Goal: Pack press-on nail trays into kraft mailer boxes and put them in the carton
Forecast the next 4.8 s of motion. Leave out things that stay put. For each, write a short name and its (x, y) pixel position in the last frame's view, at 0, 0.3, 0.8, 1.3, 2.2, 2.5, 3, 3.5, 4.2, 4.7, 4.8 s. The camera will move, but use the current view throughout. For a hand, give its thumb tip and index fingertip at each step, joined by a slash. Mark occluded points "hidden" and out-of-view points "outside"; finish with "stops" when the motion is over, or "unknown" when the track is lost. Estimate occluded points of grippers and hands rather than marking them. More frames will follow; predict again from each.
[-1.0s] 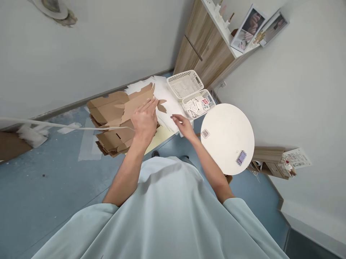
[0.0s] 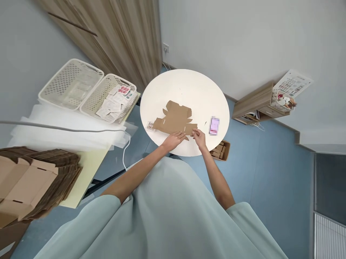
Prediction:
kraft mailer box: (175, 120) (182, 125) stops
left hand: (178, 139)/(186, 137) (179, 143)/(186, 140) (169, 141)/(173, 140) unknown
right hand: (192, 130)/(192, 129) (195, 138)/(194, 136) (189, 127)/(192, 122) (182, 142)/(189, 125) (184, 140)/(189, 127) (183, 142)/(189, 126) (187, 136)/(192, 127) (192, 137)/(192, 139) (190, 135)/(189, 137) stops

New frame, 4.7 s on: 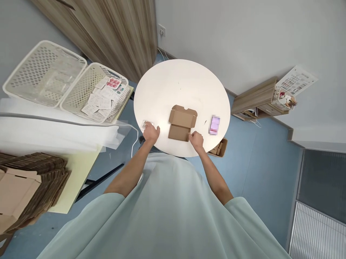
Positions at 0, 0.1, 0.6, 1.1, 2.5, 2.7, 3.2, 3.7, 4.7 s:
kraft mailer box: (182, 124) (182, 124) (181, 124) (167, 103) (159, 100) stops
white foam wrapping sheet: hidden hidden hidden hidden hidden hidden (90, 135) (47, 120) (185, 123)
left hand: (158, 127)/(151, 124) (155, 127)/(145, 123) (165, 131)/(164, 130) (154, 119)/(155, 117) (91, 136)/(82, 128) (92, 136)/(88, 129) (84, 136)/(93, 133) (72, 136)/(75, 132) (188, 125)/(184, 127)
right hand: (190, 133)/(191, 137) (190, 134)/(191, 137) (189, 137)/(189, 139) (176, 120)/(175, 122) (131, 132)/(128, 135) (120, 134)/(117, 136) (102, 134)/(100, 135) (65, 120)/(82, 120) unknown

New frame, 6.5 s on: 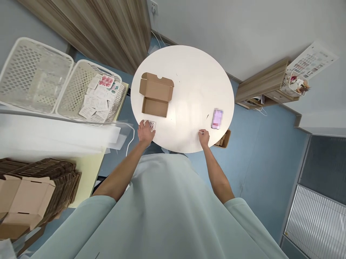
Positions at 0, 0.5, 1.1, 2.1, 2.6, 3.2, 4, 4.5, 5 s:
press-on nail tray: (150, 125) (169, 134) (175, 133) (182, 131) hidden hidden hidden hidden hidden
left hand: (154, 130)/(149, 121) (166, 140)/(169, 128) (173, 139)/(173, 129) (182, 133)/(181, 128) (179, 131)/(179, 131) (179, 131)/(178, 131) (180, 141)/(186, 133) (185, 134)/(183, 130) (181, 127)/(180, 122)
right hand: (200, 132)/(199, 131) (202, 136)/(201, 134) (203, 135)/(201, 134) (185, 133)/(185, 135) (182, 135)/(181, 136) (186, 133)/(189, 134) (192, 134)/(192, 132) (190, 134)/(189, 131) (190, 127)/(191, 125)

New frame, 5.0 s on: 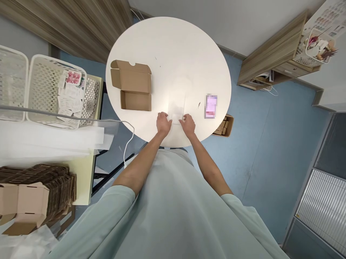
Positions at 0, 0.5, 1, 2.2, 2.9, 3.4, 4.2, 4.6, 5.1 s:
kraft mailer box: (134, 86) (134, 86) (134, 86) (134, 86) (134, 86) (134, 86) (134, 86) (136, 88) (162, 106)
white foam wrapping sheet: (176, 110) (176, 113) (174, 118) (173, 133) (174, 120) (173, 120) (137, 99) (138, 101) (162, 118)
left hand: (170, 120)/(169, 115) (174, 126)/(176, 118) (172, 127)/(171, 126) (171, 138)/(174, 128) (173, 122)/(169, 120) (175, 125)/(169, 122) (131, 107)/(132, 100) (135, 111)/(137, 104) (158, 127)/(162, 121)
right hand: (181, 120)/(182, 117) (178, 128)/(176, 121) (177, 127)/(177, 124) (173, 138)/(173, 130) (178, 122)/(180, 115) (177, 125)/(178, 121) (143, 104)/(145, 101) (144, 108)/(145, 105) (166, 124)/(167, 120)

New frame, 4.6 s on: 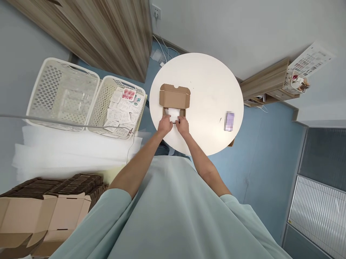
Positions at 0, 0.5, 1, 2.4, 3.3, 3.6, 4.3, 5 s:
kraft mailer box: (175, 104) (194, 119) (204, 125) (205, 131) (202, 133) stops
white foam wrapping sheet: (174, 114) (192, 129) (201, 134) hidden hidden hidden hidden hidden
left hand: (171, 123)/(171, 116) (189, 137)/(190, 132) (195, 132)/(195, 127) (193, 138)/(194, 127) (190, 139)/(192, 137) (191, 139)/(191, 136) (189, 137)/(189, 131) (188, 137)/(188, 132)
right hand: (177, 120)/(176, 117) (194, 134)/(193, 131) (211, 133)/(210, 131) (209, 143)/(210, 135) (207, 144)/(206, 138) (206, 144)/(205, 140) (206, 142)/(205, 138) (206, 141)/(204, 137)

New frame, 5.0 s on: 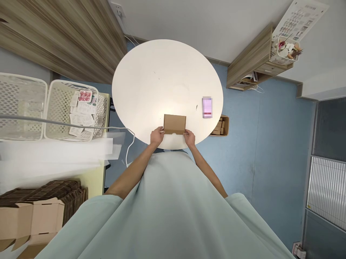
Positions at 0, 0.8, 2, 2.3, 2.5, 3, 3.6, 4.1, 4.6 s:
kraft mailer box: (175, 124) (181, 128) (183, 128) (185, 139) (190, 143) (211, 152) (223, 145) (232, 129) (220, 124)
left hand: (163, 132)/(164, 127) (170, 127)/(169, 127) (173, 130)/(172, 130) (180, 142)/(177, 140) (184, 148)/(181, 143) (202, 157)/(200, 149) (216, 147)/(212, 140) (229, 133)/(228, 126) (218, 127)/(216, 121)
right hand: (185, 133)/(184, 129) (193, 126)/(191, 128) (194, 127)/(192, 125) (195, 140)/(194, 138) (199, 145)/(197, 141) (222, 158)/(220, 153) (230, 151)/(230, 147) (235, 133)/(233, 129) (222, 126)/(221, 124)

